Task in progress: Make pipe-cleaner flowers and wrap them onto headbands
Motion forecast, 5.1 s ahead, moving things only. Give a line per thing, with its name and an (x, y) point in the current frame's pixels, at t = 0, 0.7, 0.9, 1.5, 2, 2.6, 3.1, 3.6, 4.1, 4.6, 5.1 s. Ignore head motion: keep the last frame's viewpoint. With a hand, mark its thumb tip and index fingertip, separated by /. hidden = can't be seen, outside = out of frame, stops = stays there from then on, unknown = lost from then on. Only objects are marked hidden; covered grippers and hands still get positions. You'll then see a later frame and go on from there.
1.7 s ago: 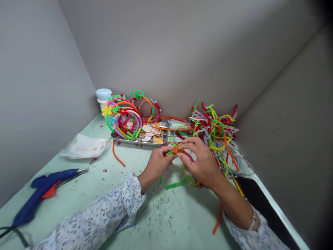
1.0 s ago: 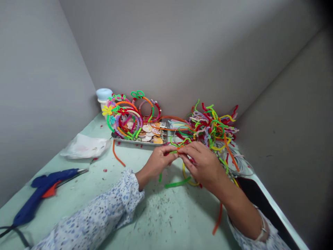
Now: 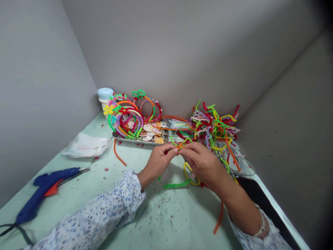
pipe-cleaner headband with orange flower: (180, 151) (182, 151) (182, 151) (181, 152) (183, 153) (184, 156) (183, 156) (175, 149) (174, 149) (172, 152) (173, 152)
left hand: (178, 149)/(181, 153) (178, 148)/(180, 151) (178, 149)/(179, 152) (179, 150)/(183, 152) (179, 151)/(183, 152) (181, 151)/(184, 157) (179, 151)/(182, 155) (169, 145)/(172, 145) (174, 153)/(172, 146) (172, 153)/(173, 149) (171, 152)/(173, 149)
right hand: (185, 155)/(176, 153) (189, 148)/(186, 143) (190, 148)/(188, 144) (187, 153)/(180, 150) (190, 147)/(186, 144) (185, 146)/(183, 151) (185, 146)/(182, 151) (182, 149)/(179, 148) (181, 149)/(178, 149) (177, 155)/(173, 147) (177, 155)/(174, 147)

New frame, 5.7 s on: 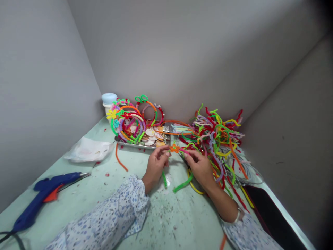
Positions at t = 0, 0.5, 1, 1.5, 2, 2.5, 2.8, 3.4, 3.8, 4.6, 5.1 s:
pipe-cleaner headband with orange flower: (176, 151) (175, 142) (181, 129) (145, 119) (140, 121) (142, 119) (144, 116) stops
left hand: (169, 152)/(169, 147) (165, 147)/(167, 150) (159, 146)/(166, 148) (172, 159)/(176, 162) stops
right hand: (187, 154)/(184, 153) (193, 149)/(190, 147) (196, 138)/(193, 138) (159, 123)/(158, 125) (155, 123)/(154, 126) (156, 123)/(155, 125) (158, 119)/(156, 122) (157, 124)/(156, 125) (156, 125)/(156, 125) (187, 165)/(184, 165) (186, 166)/(183, 167)

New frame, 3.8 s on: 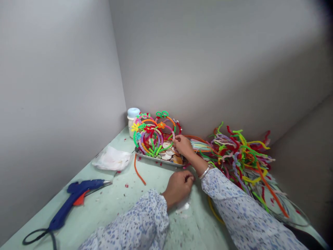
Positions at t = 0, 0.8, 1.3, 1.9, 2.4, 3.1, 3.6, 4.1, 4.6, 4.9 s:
pipe-cleaner headband with orange flower: (162, 131) (172, 131) stops
bundle of gray headbands: (286, 207) (286, 207) (286, 207) (286, 207) (286, 207) (285, 190) (326, 177) (259, 176) (234, 180) (238, 172)
pile of colorful pipe cleaners: (240, 156) (240, 156) (240, 156) (240, 156) (240, 156) (240, 156) (240, 156) (240, 156) (240, 156) (249, 158)
left hand: (192, 178)/(196, 182) (192, 178)/(196, 181) (194, 178)/(196, 182) (193, 178)/(195, 182) (195, 179)/(195, 182) (195, 178)/(195, 181) (195, 177)/(195, 179) (252, 197)/(245, 178) (237, 180)/(240, 174) (231, 171)/(239, 165)
right hand: (174, 139)/(174, 139) (210, 188)/(206, 187) (208, 188)/(204, 189) (199, 170)/(196, 164) (280, 167)/(274, 163) (286, 177)/(279, 169) outside (260, 165)/(259, 156) (240, 163)/(227, 156) (240, 159)/(239, 147)

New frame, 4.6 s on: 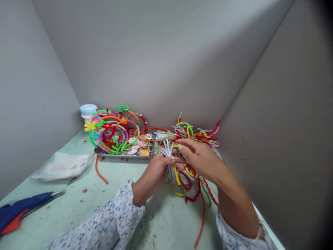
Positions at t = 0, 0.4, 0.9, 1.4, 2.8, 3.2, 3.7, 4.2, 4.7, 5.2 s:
bundle of gray headbands: (171, 161) (169, 154) (162, 146) (132, 136) (119, 135) (147, 148) (161, 157) (162, 159) (160, 161) (159, 162)
pile of colorful pipe cleaners: (197, 138) (196, 141) (195, 143) hidden (193, 143) stops
left hand: (178, 160)/(182, 155) (171, 154)/(179, 148) (157, 141)/(163, 137) (142, 131)/(146, 125) (132, 128)/(129, 124) (153, 139)/(158, 131) (168, 145)/(172, 141) (170, 149)/(170, 154) (166, 143)/(165, 151) (158, 142)/(156, 144)
right hand: (181, 146)/(175, 142) (189, 143)/(189, 133) (196, 144)/(193, 144) unknown

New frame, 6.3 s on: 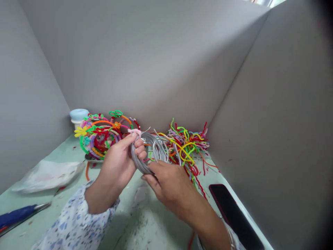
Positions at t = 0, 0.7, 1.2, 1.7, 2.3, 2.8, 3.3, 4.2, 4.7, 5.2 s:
bundle of gray headbands: (149, 152) (220, 131) (207, 146) (203, 158) stops
single gray headband: (177, 153) (237, 149) hidden hidden (153, 163) (155, 173) (157, 166) (152, 173) (152, 172) (159, 160)
left hand: (139, 136)/(138, 138) (147, 139)/(149, 135) (148, 140)/(149, 139) (159, 150)/(159, 144) (138, 159)/(139, 162) (145, 172)/(147, 171) (145, 171)/(151, 171) (157, 181)/(155, 184) (158, 183)/(154, 185) (157, 181)/(157, 186)
right hand: (146, 177)/(148, 177) (207, 135)/(209, 140) (200, 144)/(206, 146) unknown

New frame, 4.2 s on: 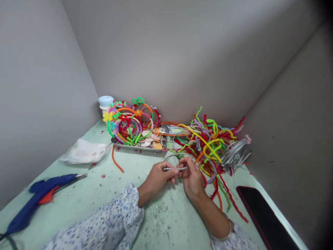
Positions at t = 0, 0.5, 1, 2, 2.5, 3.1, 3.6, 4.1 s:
single gray headband: (174, 162) (174, 161) (181, 150) (180, 150) (177, 152) (169, 162) (171, 163) (172, 167)
left hand: (180, 170)/(176, 173) (180, 172)/(175, 173) (180, 170)/(179, 175) (172, 164)/(173, 172) (162, 155)/(167, 161) (157, 151)/(160, 159) (160, 155)/(161, 161) (162, 155)/(163, 164)
right hand: (190, 156)/(182, 161) (187, 158)/(183, 165) (191, 157)/(187, 162) (191, 158)/(188, 164) (189, 160)/(189, 170) (182, 163)/(181, 178) (189, 158)/(179, 169) (188, 151)/(183, 150)

